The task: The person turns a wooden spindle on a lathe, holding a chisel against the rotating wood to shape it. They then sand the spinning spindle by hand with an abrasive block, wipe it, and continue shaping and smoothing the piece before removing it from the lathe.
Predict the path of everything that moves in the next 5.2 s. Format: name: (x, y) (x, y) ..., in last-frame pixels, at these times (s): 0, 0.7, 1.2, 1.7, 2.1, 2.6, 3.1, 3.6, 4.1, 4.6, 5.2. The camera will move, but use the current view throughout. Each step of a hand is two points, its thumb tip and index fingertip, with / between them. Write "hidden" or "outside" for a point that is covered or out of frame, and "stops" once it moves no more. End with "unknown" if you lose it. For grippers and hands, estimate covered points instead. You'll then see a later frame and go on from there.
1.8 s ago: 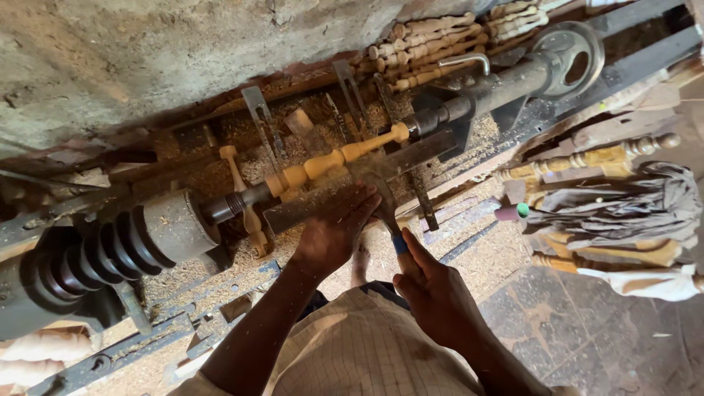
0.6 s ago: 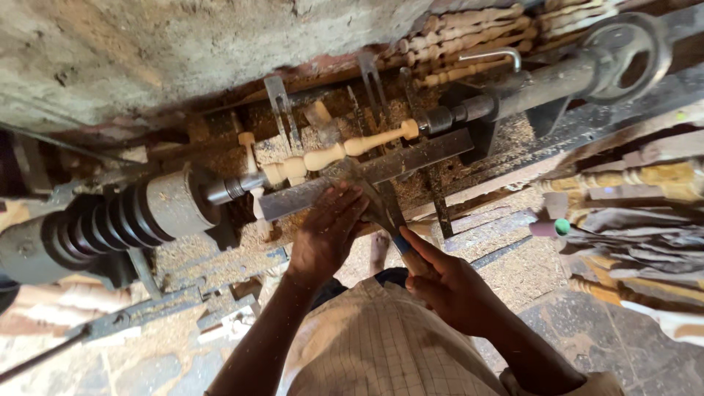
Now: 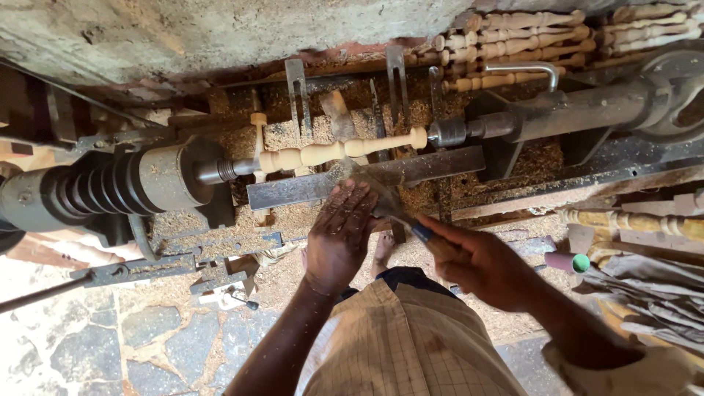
wide chisel with blue-banded wooden handle: (412, 225) (422, 211) (409, 240) (355, 245) (330, 240) (371, 242) (403, 234) (415, 239) (378, 184) (360, 123) (360, 123)
long dark flat steel turning tool: (442, 176) (442, 176) (442, 176) (442, 176) (442, 176) (442, 176) (442, 176) (442, 176) (442, 176) (446, 172) (463, 301)
left hand: (380, 216)/(375, 195) (385, 201)/(376, 184) (388, 223)/(393, 194) (359, 219)/(362, 192) (338, 214)/(354, 191) (360, 203)/(376, 193) (364, 206)/(383, 186) (388, 219)/(402, 196) (381, 287)/(388, 268) (347, 291)/(348, 270) (356, 275)/(363, 257)
right hand: (438, 268)/(424, 211) (453, 246)/(429, 195) (415, 304)/(423, 233) (350, 303)/(383, 239) (310, 293)/(360, 238) (368, 302)/(401, 234) (416, 294)/(417, 220) (419, 302)/(424, 240) (368, 214)/(381, 179) (437, 211)/(431, 215) (446, 386)/(441, 379)

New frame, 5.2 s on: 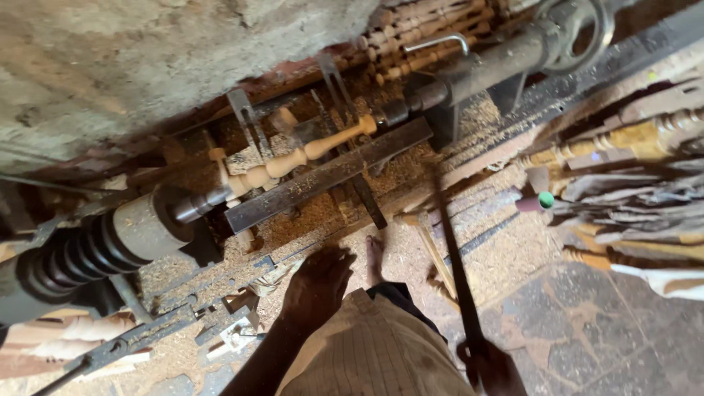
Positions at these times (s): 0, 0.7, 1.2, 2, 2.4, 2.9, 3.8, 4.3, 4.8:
long dark flat steel turning tool: (458, 270) (432, 262) (440, 251) (407, 277) (397, 281) (394, 279) (398, 282) (404, 277) (448, 254)
left hand: (351, 273)/(353, 254) (372, 203)/(365, 186) (366, 192)/(363, 171) (346, 197)/(363, 174) (351, 193)/(368, 173) (351, 197)/(370, 168) (370, 184)/(384, 165) (367, 187)/(391, 161) (383, 181)/(392, 162)
right hand: (470, 353)/(463, 350) (485, 339)/(475, 289) (509, 324)/(491, 277) (447, 372)/(453, 323) (425, 377)/(442, 335) (410, 376)/(433, 334) (406, 371)/(431, 325) (409, 369)/(436, 321) (496, 354)/(497, 296)

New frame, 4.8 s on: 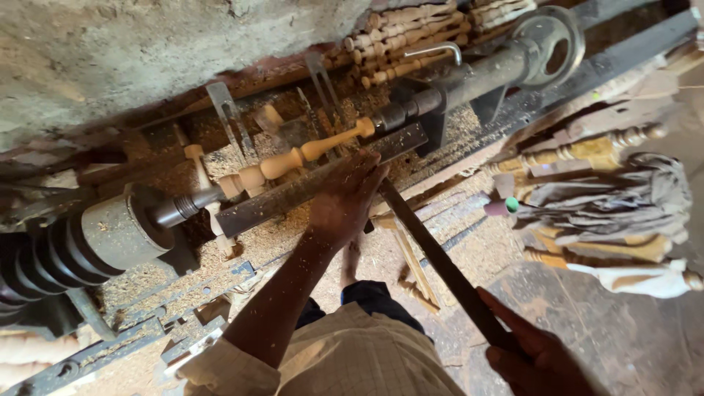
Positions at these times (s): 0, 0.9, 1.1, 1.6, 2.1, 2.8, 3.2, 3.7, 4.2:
long dark flat steel turning tool: (440, 259) (468, 198) (467, 187) (462, 167) (451, 178) (455, 222) (447, 246) (447, 289) (395, 177)
left hand: (375, 185)/(385, 167) (372, 176)/(366, 155) (367, 174)/(362, 151) (365, 170)/(357, 149) (365, 171)/(358, 151) (358, 177)/(372, 154) (381, 171)/(388, 158) (359, 239)/(361, 210) (299, 296)/(283, 280)
right hand: (484, 354)/(481, 299) (534, 240)/(507, 207) (533, 220)/(506, 190) (525, 183)/(493, 164) (527, 206)/(495, 182) (522, 282)/(502, 247) (489, 330)/(484, 282) (480, 371)/(485, 333) (398, 223)/(401, 211)

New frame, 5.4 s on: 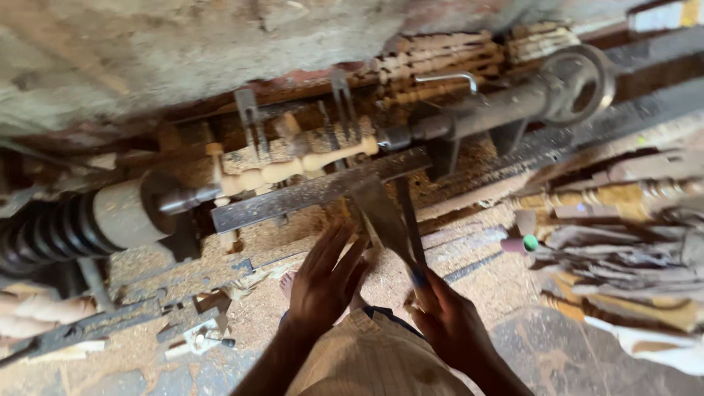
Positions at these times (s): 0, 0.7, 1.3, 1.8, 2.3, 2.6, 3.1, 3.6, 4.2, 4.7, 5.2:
wide chisel with blue-banded wooden handle: (411, 264) (396, 230) (395, 225) (387, 227) (382, 232) (381, 231) (377, 235) (369, 235) (369, 237) (367, 239) (348, 248)
left hand: (364, 270)/(360, 242) (373, 218)/(374, 195) (375, 213)/(374, 191) (366, 216)/(366, 191) (360, 221)/(357, 197) (359, 222)/(357, 198) (351, 226)/(348, 203) (347, 228)/(343, 203) (343, 227)/(339, 204) (343, 228)/(340, 204) (331, 227)/(337, 205)
right hand: (414, 308)/(420, 264) (398, 282)/(407, 227) (402, 275)/(405, 223) (396, 284)/(399, 225) (397, 289)/(396, 225) (399, 290)/(396, 228) (396, 292)/(391, 229) (387, 298)/(384, 236) (387, 295)/(380, 232) (377, 297)/(376, 235) (348, 308)/(367, 250)

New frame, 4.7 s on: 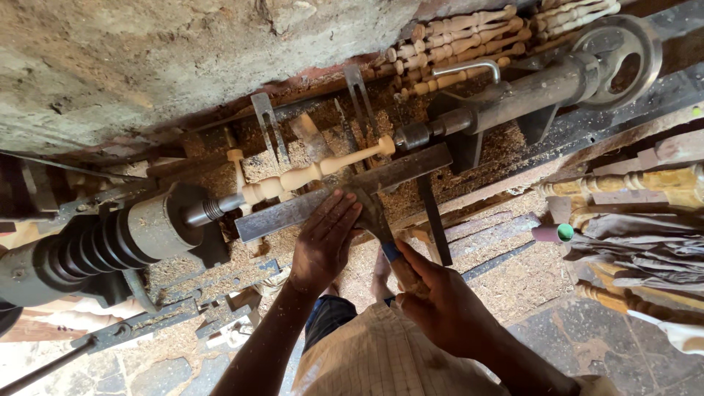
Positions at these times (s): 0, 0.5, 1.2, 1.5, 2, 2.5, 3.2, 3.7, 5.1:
wide chisel with blue-banded wooden handle: (387, 244) (374, 252) (330, 261) (377, 266) (388, 240) (397, 224) (407, 198) (399, 215) (405, 207)
left hand: (364, 230)/(360, 207) (352, 229)/(357, 207) (322, 229)/(338, 214) (360, 252)/(377, 250) (361, 237)/(354, 210) (368, 223)/(357, 200) (379, 204)/(364, 186) (369, 219)/(360, 195) (376, 210)/(363, 192)
right hand: (401, 300)/(397, 236) (371, 312)/(389, 252) (292, 326)/(345, 257) (372, 329)/(393, 269) (414, 287)/(396, 228) (438, 260)/(403, 208) (453, 218)/(413, 183) (442, 254)/(408, 203) (452, 235)/(415, 195)

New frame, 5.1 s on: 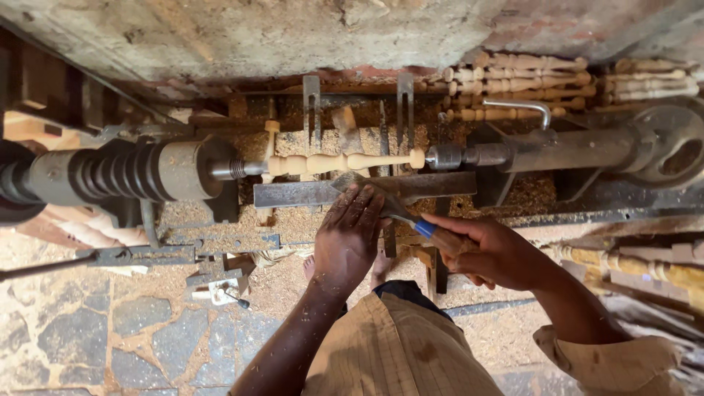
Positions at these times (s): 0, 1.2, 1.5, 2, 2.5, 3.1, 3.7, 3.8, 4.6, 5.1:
wide chisel with blue-banded wooden handle: (416, 223) (296, 263) (300, 261) (315, 261) (347, 248) (376, 227) (377, 302) (375, 270) (362, 207) (396, 317)
left hand: (387, 218)/(380, 196) (297, 226)/(307, 206) (299, 224)/(309, 207) (301, 220)/(313, 203) (315, 217)/(325, 202) (327, 223)/(331, 195) (296, 183)/(296, 163) (320, 170)/(318, 148) (328, 160)/(329, 153) (300, 286)/(300, 268)
right hand: (454, 265)/(429, 216) (263, 329)/(311, 259) (270, 327)/(315, 261) (298, 327)/(324, 252) (357, 313)/(361, 246) (412, 276)/(392, 221) (384, 350)/(390, 312) (370, 299)/(372, 263) (340, 215)/(359, 190) (393, 339)/(390, 341)

